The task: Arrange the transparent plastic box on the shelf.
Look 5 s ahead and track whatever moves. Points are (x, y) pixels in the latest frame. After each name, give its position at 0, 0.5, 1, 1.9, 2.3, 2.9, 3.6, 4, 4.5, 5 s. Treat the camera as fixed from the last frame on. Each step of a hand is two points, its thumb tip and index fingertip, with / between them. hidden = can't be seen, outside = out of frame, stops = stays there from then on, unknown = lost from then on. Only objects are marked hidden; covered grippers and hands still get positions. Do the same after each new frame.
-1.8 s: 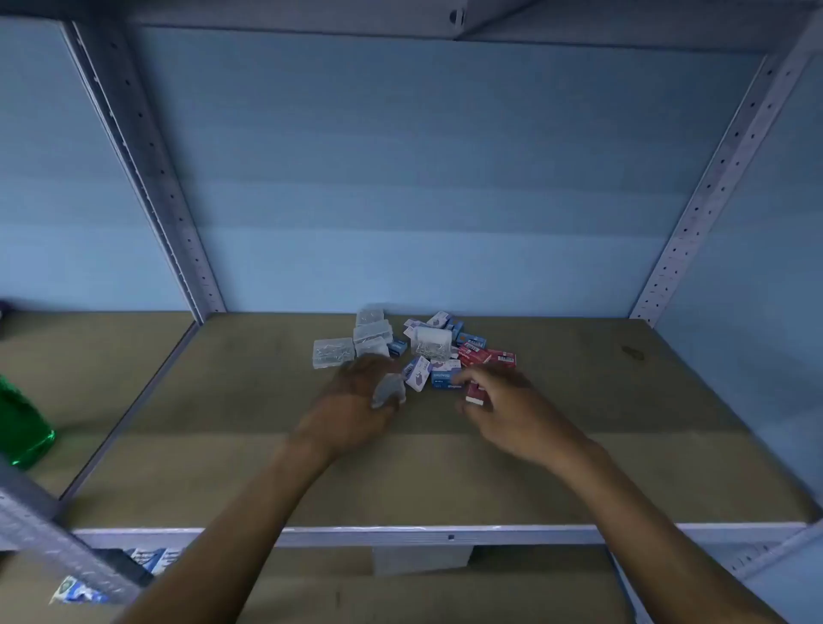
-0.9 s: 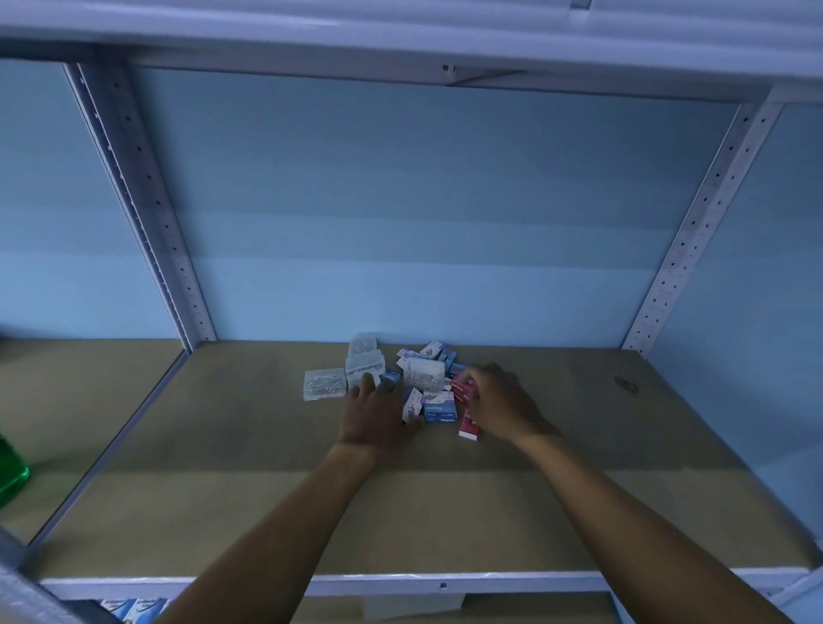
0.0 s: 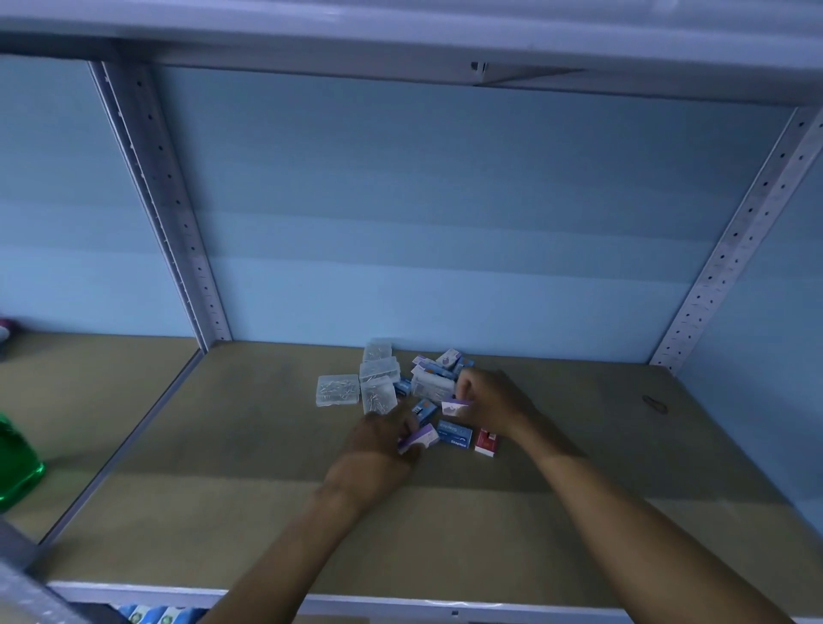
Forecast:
small purple and white box: (419, 439) (378, 495) (370, 518) (328, 530) (335, 546) stops
small purple and white box: (455, 407) (440, 474) (439, 531) (419, 532) (394, 544) stops
clear plastic box with purple label: hidden (384, 439) (384, 439) (384, 439) (384, 439) (384, 439) (386, 436) (355, 453) (352, 453) (322, 461)
clear plastic box with purple label: (433, 386) (433, 386) (433, 386) (433, 386) (433, 386) (433, 386) (437, 385) (443, 468) (444, 473) (437, 478)
left hand: (414, 446)/(416, 435) (377, 502)/(379, 491) (382, 523)/(385, 514) (327, 524)/(334, 519) (334, 544)/(343, 536) (342, 457)/(353, 436) (391, 454)/(387, 422) (355, 448)/(357, 432) (354, 461)/(363, 432) (330, 459)/(338, 438)
right hand: (451, 414)/(464, 405) (437, 479)/(429, 462) (438, 552)/(433, 526) (420, 525)/(410, 523) (394, 536)/(384, 533) (431, 450)/(418, 427) (452, 397)/(442, 380) (463, 474)/(448, 452) (467, 493)/(458, 478) (422, 489)/(438, 462)

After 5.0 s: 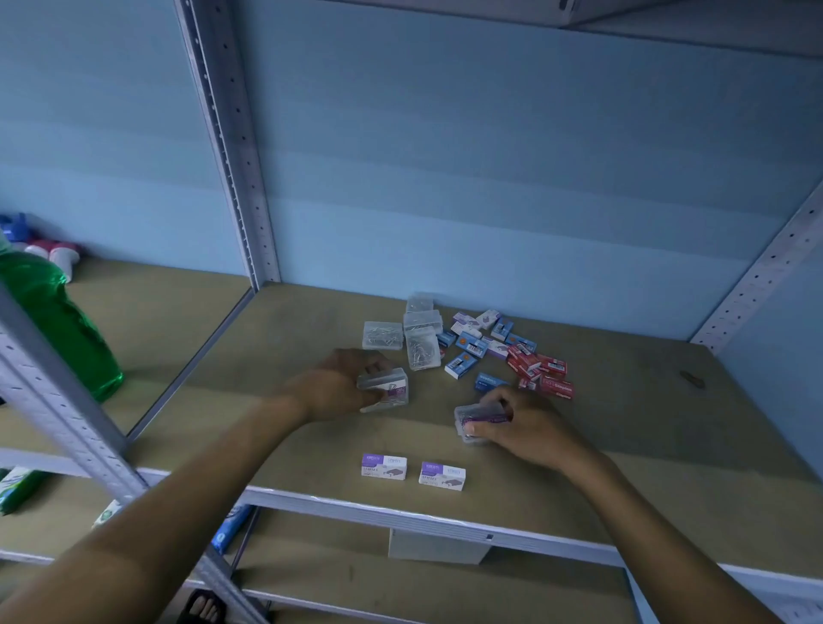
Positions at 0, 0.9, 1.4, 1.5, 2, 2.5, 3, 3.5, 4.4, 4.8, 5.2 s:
clear plastic box with purple label: (383, 389) (249, 435) stops
clear plastic box with purple label: (480, 421) (322, 444) (324, 446) stops
clear plastic box with purple label: (382, 336) (382, 336) (382, 336) (382, 336) (386, 336) (386, 339) (353, 386) (344, 382) (282, 393) (279, 394) (271, 391)
clear plastic box with purple label: (423, 350) (423, 350) (423, 350) (423, 350) (420, 351) (421, 351) (426, 400) (425, 388) (343, 402) (343, 402) (334, 398)
left hand: (381, 393)/(389, 375) (241, 443)/(261, 420) (253, 439)/(269, 413) (266, 419)/(276, 398) (370, 356)/(384, 328) (376, 353)/(382, 330) (350, 377)/(357, 371) (338, 386)/(349, 372) (273, 392)/(284, 382) (287, 388)/(299, 369) (404, 371)/(409, 360)
right hand: (467, 428)/(480, 408) (315, 454)/(297, 385) (307, 445)/(303, 393) (319, 419)/(320, 380) (417, 363)/(405, 342) (424, 363)/(423, 355) (433, 372)/(422, 378) (416, 405)/(416, 360) (338, 407)/(338, 389) (346, 396)/(352, 374) (471, 400)/(463, 387)

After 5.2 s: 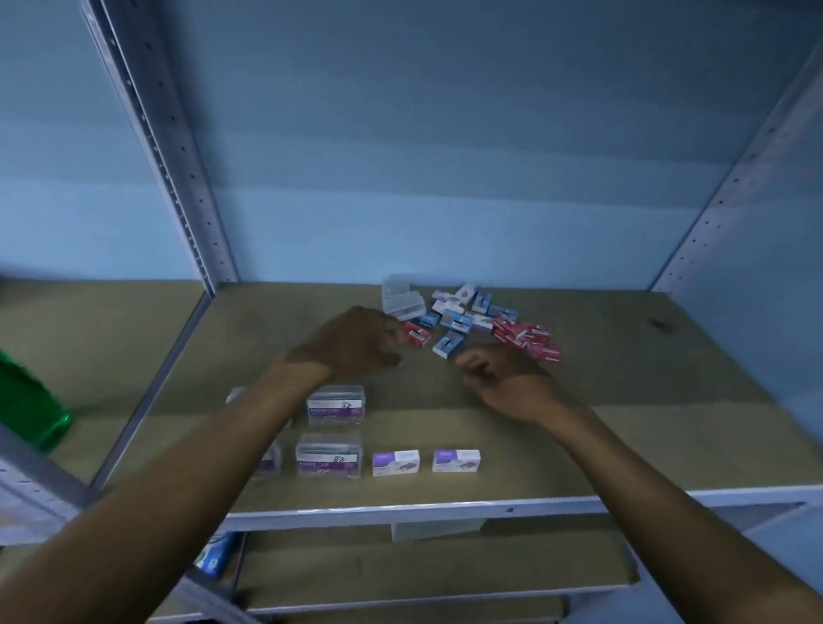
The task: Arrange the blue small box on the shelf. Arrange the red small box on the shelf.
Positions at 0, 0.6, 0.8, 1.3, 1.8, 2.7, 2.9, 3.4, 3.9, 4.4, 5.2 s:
small blue staples box: (447, 344) (455, 344) (455, 346) (448, 400) (449, 377) (456, 407) (519, 423) (583, 456) stops
small blue staples box: (483, 362) (482, 362) (492, 368) (492, 400) (488, 405) (517, 408) (577, 423) (638, 457) stops
small red staples box: (515, 361) (515, 361) (515, 361) (515, 361) (515, 361) (515, 361) (515, 361) (515, 361) (520, 369) (519, 364) (534, 402)
small red staples box: (544, 351) (544, 351) (544, 351) (544, 351) (544, 351) (544, 351) (544, 351) (544, 351) (544, 351) (559, 369) (591, 404)
left hand: (396, 361)/(398, 349) (454, 349)/(450, 345) (456, 347)/(450, 343) (441, 394)/(456, 388) (454, 392)/(452, 376) (465, 402)/(464, 400) (533, 417)/(530, 417) (606, 452)/(599, 448) (546, 379)/(536, 373) (540, 365)/(515, 354) (534, 398)/(536, 394)
right hand: (466, 379)/(456, 367) (490, 377)/(481, 362) (502, 385)/(488, 367) (499, 407)/(472, 366) (505, 397)/(488, 392) (527, 402)/(510, 395) (588, 416)/(570, 410) (651, 450)/(632, 443) (608, 389)/(590, 368) (566, 375)/(561, 368) (594, 397)/(582, 392)

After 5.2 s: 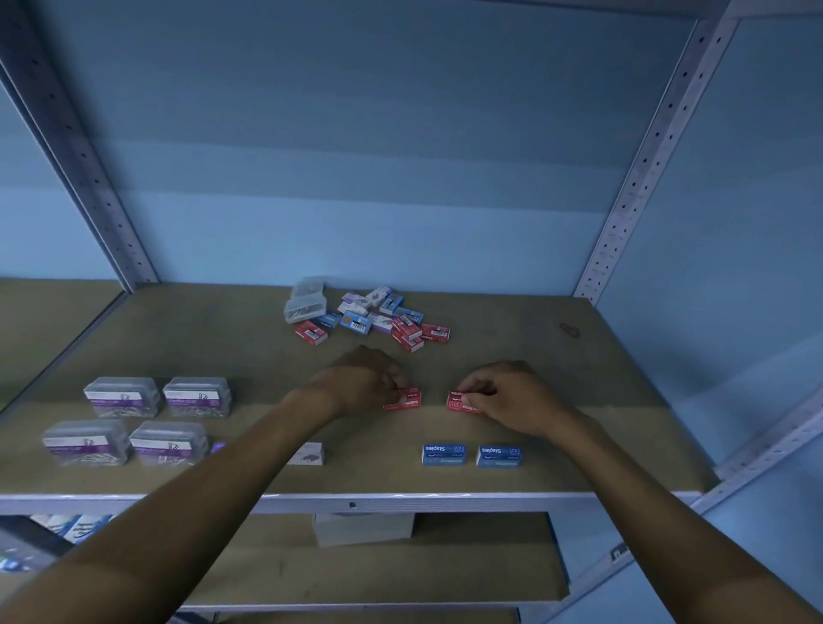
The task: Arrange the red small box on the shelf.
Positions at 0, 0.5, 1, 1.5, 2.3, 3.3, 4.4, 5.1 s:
small red staples box: (405, 399) (359, 449) (351, 453) stops
small red staples box: (462, 403) (398, 449) (398, 453) (398, 452) (398, 452) (415, 455) stops
small red staples box: (311, 333) (311, 333) (311, 333) (311, 333) (311, 333) (302, 324) (336, 360) (342, 393)
small red staples box: (406, 331) (406, 331) (406, 331) (406, 331) (406, 331) (406, 331) (394, 357) (403, 392)
left hand: (399, 394)/(405, 391) (349, 446)/(361, 439) (367, 429)/(375, 416) (462, 450)/(457, 441) (361, 445)/(360, 437) (323, 366)/(330, 339) (325, 345)/(320, 358) (332, 393)/(335, 389)
right hand: (465, 395)/(457, 391) (399, 442)/(389, 441) (435, 416)/(427, 412) (500, 453)/(489, 444) (404, 442)/(398, 432) (421, 370)/(414, 347) (399, 352)/(388, 344) (400, 391)/(379, 382)

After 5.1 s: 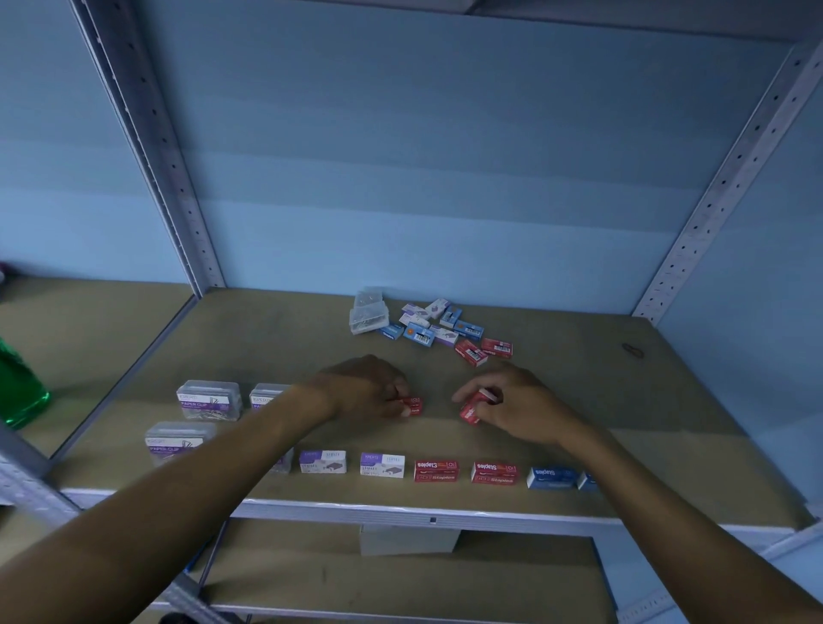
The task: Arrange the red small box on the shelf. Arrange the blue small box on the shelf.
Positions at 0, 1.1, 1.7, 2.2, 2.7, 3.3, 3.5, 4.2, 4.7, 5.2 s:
small red staples box: (410, 405) (436, 439) stops
small red staples box: (476, 408) (487, 440) stops
small red staples box: (471, 352) (471, 352) (471, 352) (469, 368) (445, 380) (436, 408) stops
small red staples box: (498, 347) (498, 347) (497, 348) (498, 365) (503, 392) (495, 410) (489, 413) stops
small blue staples box: (419, 335) (419, 335) (419, 335) (419, 335) (419, 335) (419, 335) (419, 335) (427, 337) (421, 348) (426, 358)
small blue staples box: (468, 331) (468, 331) (468, 331) (468, 331) (468, 331) (468, 331) (468, 331) (467, 329) (472, 348) (476, 369)
left hand: (408, 406)/(408, 401) (436, 431)/(439, 430) (441, 364)/(467, 348) (462, 364)/(474, 357) (444, 361)/(445, 373) (432, 400)/(442, 400) (430, 399)/(439, 402) (409, 353)/(426, 322) (405, 341)/(421, 326) (422, 347)/(433, 344)
right hand: (476, 407)/(455, 397) (484, 441)/(476, 432) (509, 366)/(495, 343) (511, 379)/(502, 375) (511, 383)/(504, 384) (503, 402)/(492, 400) (496, 404)/(484, 401) (487, 352)/(477, 328) (486, 358)/(486, 353) (491, 362)/(484, 363)

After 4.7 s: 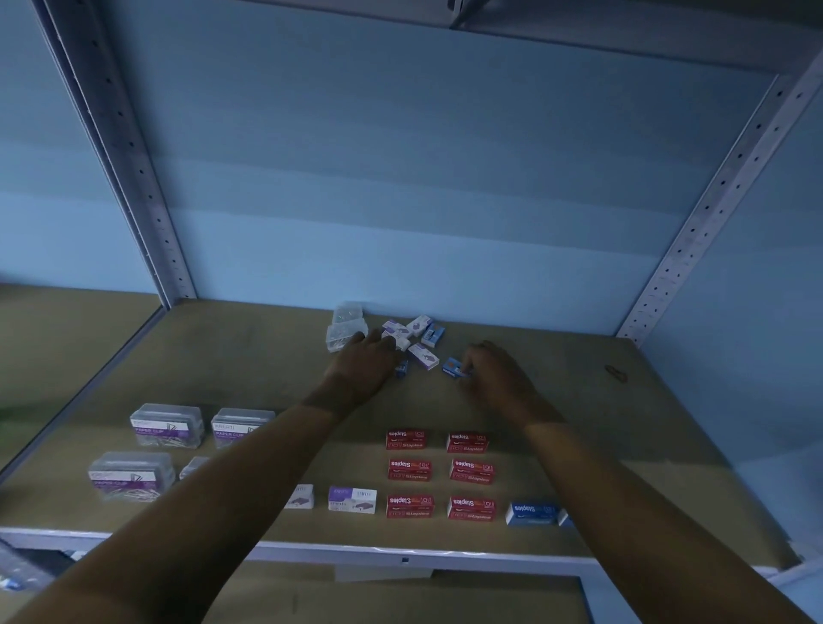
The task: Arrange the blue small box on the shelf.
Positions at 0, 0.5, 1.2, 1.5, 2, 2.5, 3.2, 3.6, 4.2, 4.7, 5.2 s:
small blue staples box: (401, 368) (406, 379) (408, 395) (496, 418) (528, 472) stops
small blue staples box: (454, 368) (458, 391) (462, 401) (540, 433) (569, 476) stops
small blue staples box: (372, 349) (372, 349) (372, 349) (372, 349) (372, 349) (372, 349) hidden hidden (390, 382) (395, 397) (397, 403)
small blue staples box: (432, 336) (432, 336) (432, 336) (432, 336) (432, 336) (432, 336) (431, 339) (451, 376) (447, 388) (449, 403) (468, 391)
left hand: (384, 361)/(402, 345) (402, 368)/(413, 365) (402, 388)/(403, 391) (497, 411)/(489, 413) (535, 464)/(524, 469) (467, 416)/(455, 417) (362, 360)/(378, 343) (357, 392)/(370, 385) (385, 372)/(386, 376) (380, 391)/(390, 397) (392, 408)/(395, 396)
right hand: (468, 380)/(468, 375) (473, 385)/(465, 386) (468, 396)/(461, 394) (546, 430)/(537, 422) (577, 473)/(563, 467) (526, 424)/(516, 417) (456, 361)/(431, 338) (466, 387)/(448, 378) (453, 383)/(447, 382) (454, 394)/(445, 387) (470, 396)/(448, 377)

